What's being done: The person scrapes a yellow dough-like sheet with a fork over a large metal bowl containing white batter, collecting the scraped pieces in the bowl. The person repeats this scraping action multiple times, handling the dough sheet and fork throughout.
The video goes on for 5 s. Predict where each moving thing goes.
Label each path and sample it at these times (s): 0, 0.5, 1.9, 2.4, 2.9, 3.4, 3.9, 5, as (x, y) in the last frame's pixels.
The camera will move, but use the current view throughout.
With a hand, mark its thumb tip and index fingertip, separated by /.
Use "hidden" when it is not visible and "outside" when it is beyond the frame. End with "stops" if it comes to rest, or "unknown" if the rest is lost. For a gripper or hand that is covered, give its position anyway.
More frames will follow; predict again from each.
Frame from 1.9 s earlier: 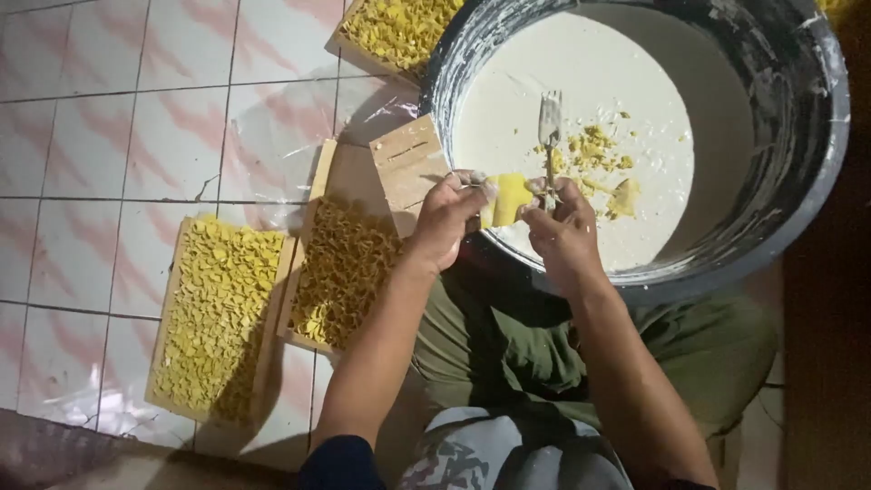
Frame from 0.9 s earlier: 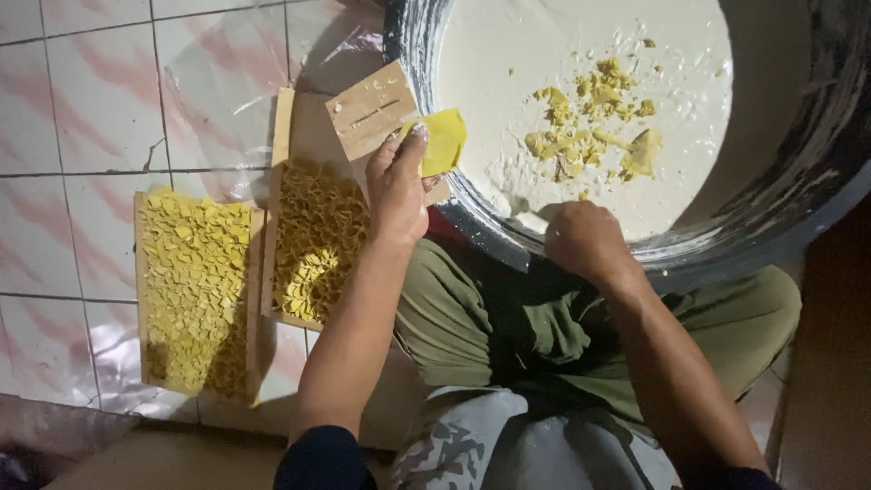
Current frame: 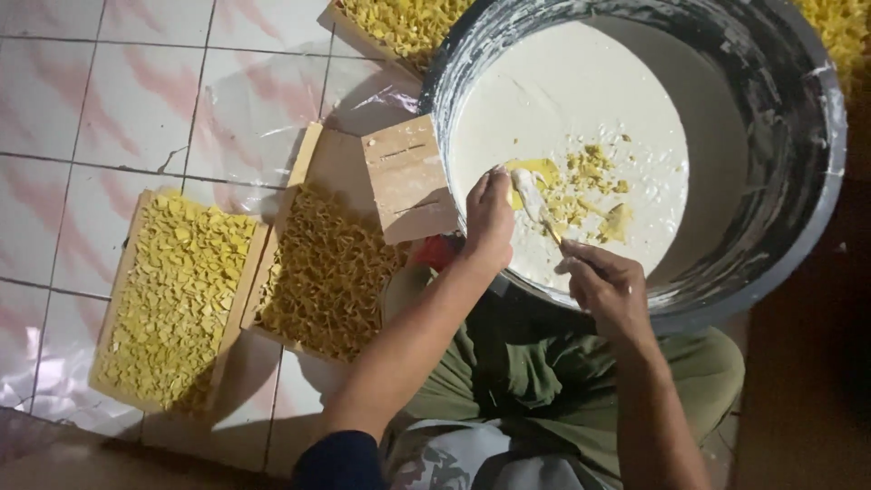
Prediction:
metal fork: (548, 225) (561, 220) (648, 200) (603, 185) (559, 182) (557, 217) (570, 224) (565, 204)
yellow dough wrapper: (528, 182) (528, 194) (568, 244) (555, 237) (538, 250) (244, 147) (312, 163) hidden
left hand: (494, 172)/(502, 172) (500, 184)/(511, 188) (556, 241)/(556, 231) (544, 244)/(562, 230) (515, 256)/(534, 244) (238, 159)/(238, 150) (311, 163)/(309, 171) (448, 299)/(448, 304)
right hand: (569, 263)/(564, 241) (574, 260)/(568, 245) (577, 243)/(613, 207) (554, 232)/(585, 209) (543, 253)/(552, 211) (553, 256)/(553, 243) (555, 250)/(564, 248) (569, 233)/(561, 235)

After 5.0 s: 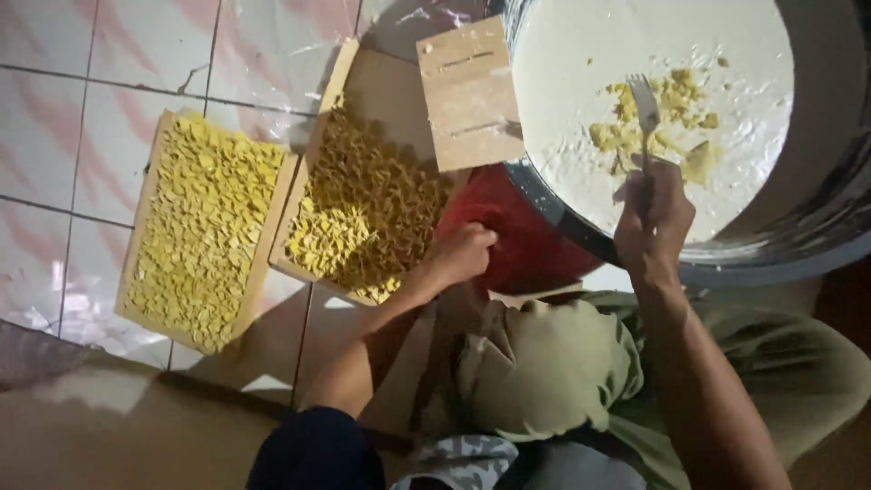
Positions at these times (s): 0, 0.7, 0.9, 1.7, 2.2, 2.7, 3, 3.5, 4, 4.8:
metal fork: (645, 139) (631, 137) (628, 139) (616, 139) (621, 137) (625, 143) (619, 149) (558, 91) (555, 67) (634, 150)
stack of yellow dough wrappers: hidden hidden hidden hidden (454, 79) (478, 94) stops
yellow dough wrapper: hidden hidden hidden hidden hidden hidden hidden hidden (470, 102) (449, 97)
left hand: (487, 247)/(486, 253) (498, 249)/(496, 242) (485, 260)/(485, 251) (492, 255)/(495, 232) (433, 84)/(429, 63) (474, 141)/(469, 120) (465, 157)/(479, 121) (464, 130)/(464, 123) (448, 110)/(445, 110) (446, 83)/(443, 77)
right hand: (643, 175)/(636, 176) (629, 175)/(623, 168) (625, 175)/(621, 167) (617, 181)/(611, 169) (619, 180)/(610, 170) (620, 180)/(611, 167) (614, 179)/(607, 172) (533, 122)/(544, 113) (532, 107)/(539, 91) (656, 168)/(634, 153)

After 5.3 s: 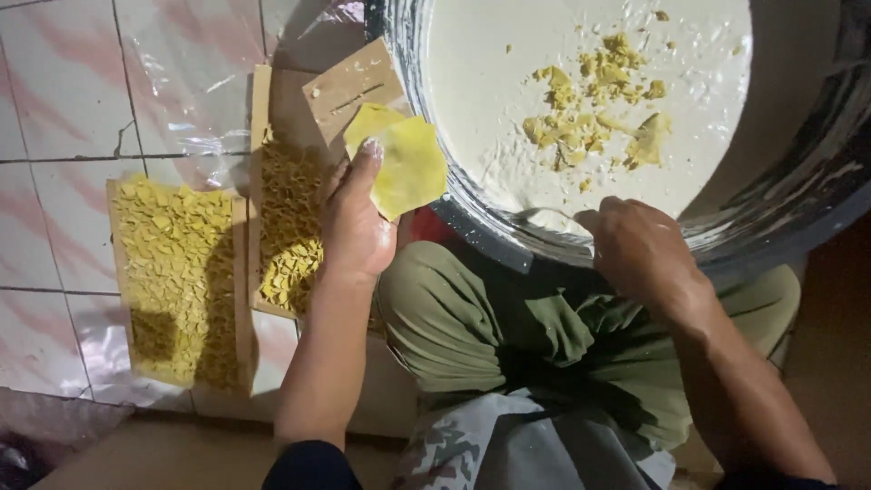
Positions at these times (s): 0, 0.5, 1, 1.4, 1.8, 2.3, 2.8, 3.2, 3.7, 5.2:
metal fork: (569, 225) (565, 227) (571, 186) (582, 205) (616, 162) (569, 227) (565, 193) (613, 194) (609, 167) (591, 160)
yellow dough wrapper: (406, 166) (403, 163) (529, 155) (544, 146) (511, 136) (463, 139) (471, 145) (480, 146) (511, 173) (563, 219)
left hand: (372, 140)/(377, 138) (361, 143)/(380, 125) (481, 144)/(506, 137) (491, 131)/(496, 118) (466, 116)/(492, 110) (427, 116)/(445, 107) (423, 132)/(446, 128) (420, 123)/(454, 117) (461, 150)/(489, 136) (537, 230)/(575, 232)
right hand: (607, 236)/(582, 237) (593, 231)/(577, 231) (581, 238)/(588, 203) (634, 259)/(614, 240) (641, 203)/(631, 186) (586, 230)/(571, 228) (594, 241)/(581, 216) (627, 234)/(621, 213) (594, 219)/(602, 201) (557, 255)/(588, 186)

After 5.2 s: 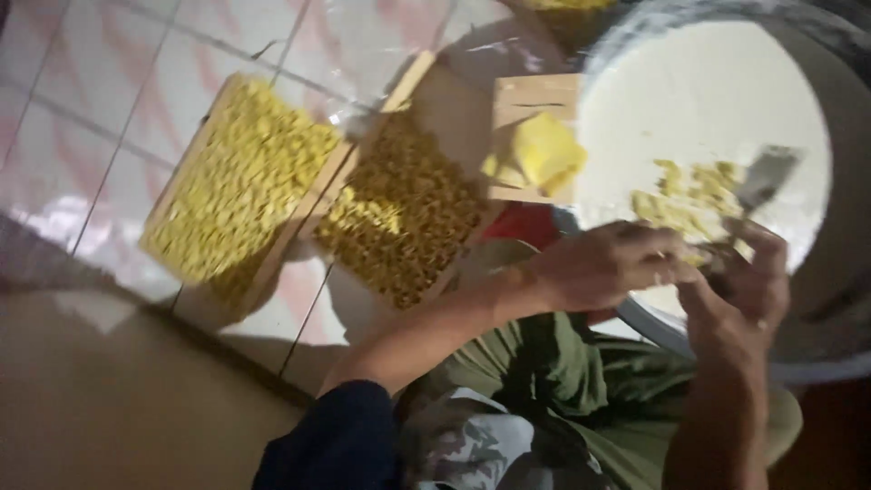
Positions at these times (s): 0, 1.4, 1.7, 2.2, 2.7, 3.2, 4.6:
metal fork: (746, 214) (698, 256) (690, 250) (671, 230) (668, 233) (638, 162) (639, 281)
yellow dough wrapper: (691, 253) (411, 117) hidden hidden hidden hidden hidden
yellow dough wrapper: hidden hidden hidden hidden hidden (550, 144) (576, 137)
left hand: (653, 260)/(696, 267) (410, 130)/(420, 120) (404, 116)/(421, 90) (458, 103)/(463, 85) (531, 168)/(529, 165) (529, 165)/(533, 151) (559, 99)/(564, 104)
right hand: (680, 276)/(730, 234) (679, 283)/(690, 273) (667, 277)/(687, 270) (660, 273)/(664, 246) (656, 275)/(663, 252) (603, 193)/(610, 198) (664, 307)/(644, 302)

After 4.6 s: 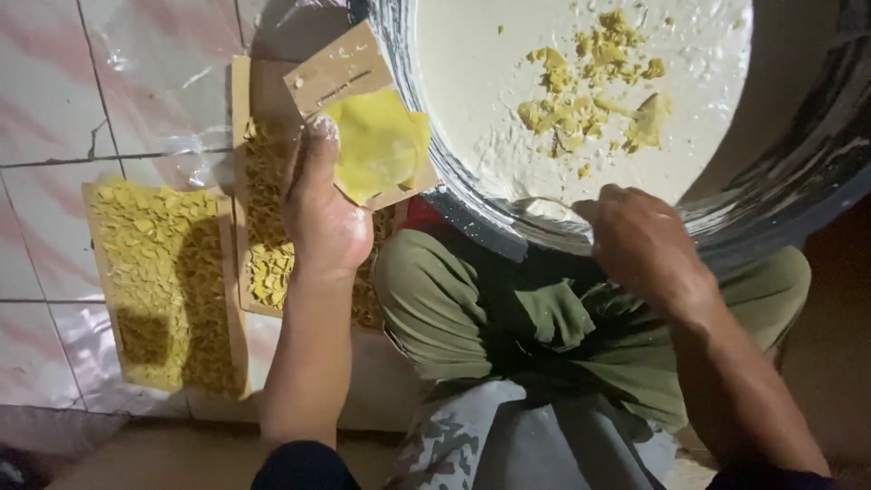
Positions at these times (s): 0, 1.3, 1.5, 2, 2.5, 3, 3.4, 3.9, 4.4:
metal fork: (569, 212) (589, 171) (669, 135) (650, 127) (697, 129) (707, 98) (650, 92) (634, 106) (614, 146)
yellow dough wrapper: (372, 144) (505, 101) (519, 122) (562, 183) (610, 163) (616, 173) (593, 179) (463, 151) (278, 110)
left hand: (315, 120)/(334, 112) (441, 82)/(469, 76) (488, 96)/(501, 105) (538, 175)/(541, 180) (575, 192)/(577, 164) (590, 178)/(597, 167) (572, 189)/(617, 169) (455, 165)/(475, 152) (279, 129)/(277, 109)
right hand: (604, 232)/(584, 232) (638, 230)/(615, 193) (605, 187)/(632, 151) (604, 180)/(613, 160) (645, 171)/(653, 158) (627, 175)/(661, 131) (593, 193)/(640, 120) (608, 165)/(632, 122) (597, 193)/(602, 166)

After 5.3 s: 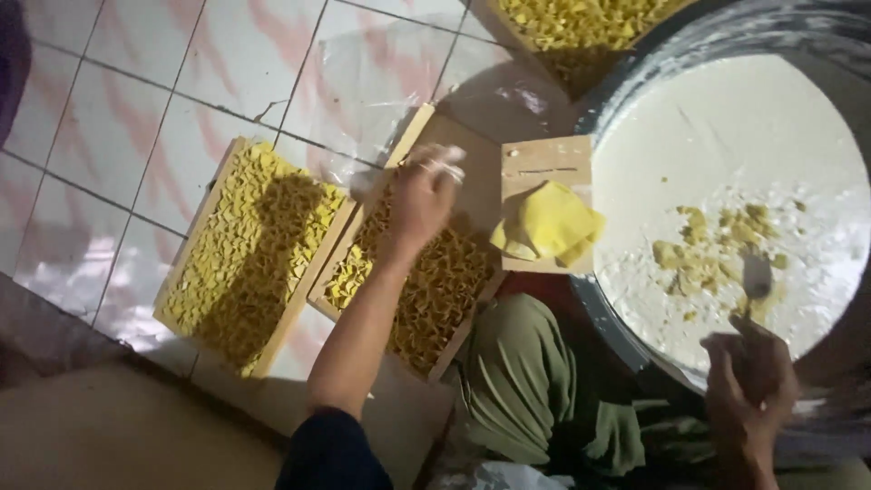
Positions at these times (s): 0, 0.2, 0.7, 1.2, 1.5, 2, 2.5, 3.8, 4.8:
metal fork: (749, 308) (739, 304) (729, 307) (703, 302) (645, 294) (662, 340) (697, 316) (855, 325) (831, 304)
yellow dough wrapper: hidden hidden (514, 192) (500, 194) (549, 205) (564, 212) (606, 230) (757, 328) (731, 337)
left hand: (447, 168)/(461, 154) (538, 257)/(557, 226) (483, 172)/(513, 176) (493, 183)/(484, 173) (523, 184)/(537, 172) (539, 185)/(554, 174) (591, 207)/(587, 209) (744, 355)/(752, 330) (707, 344)/(759, 313)
right hand: (717, 335)/(733, 319) (708, 338)/(721, 326) (715, 342)/(717, 328) (721, 341)/(709, 310) (665, 326)/(642, 309) (686, 358)/(662, 335) (721, 356)/(704, 339) (779, 346)/(810, 321) (741, 343)/(796, 310)

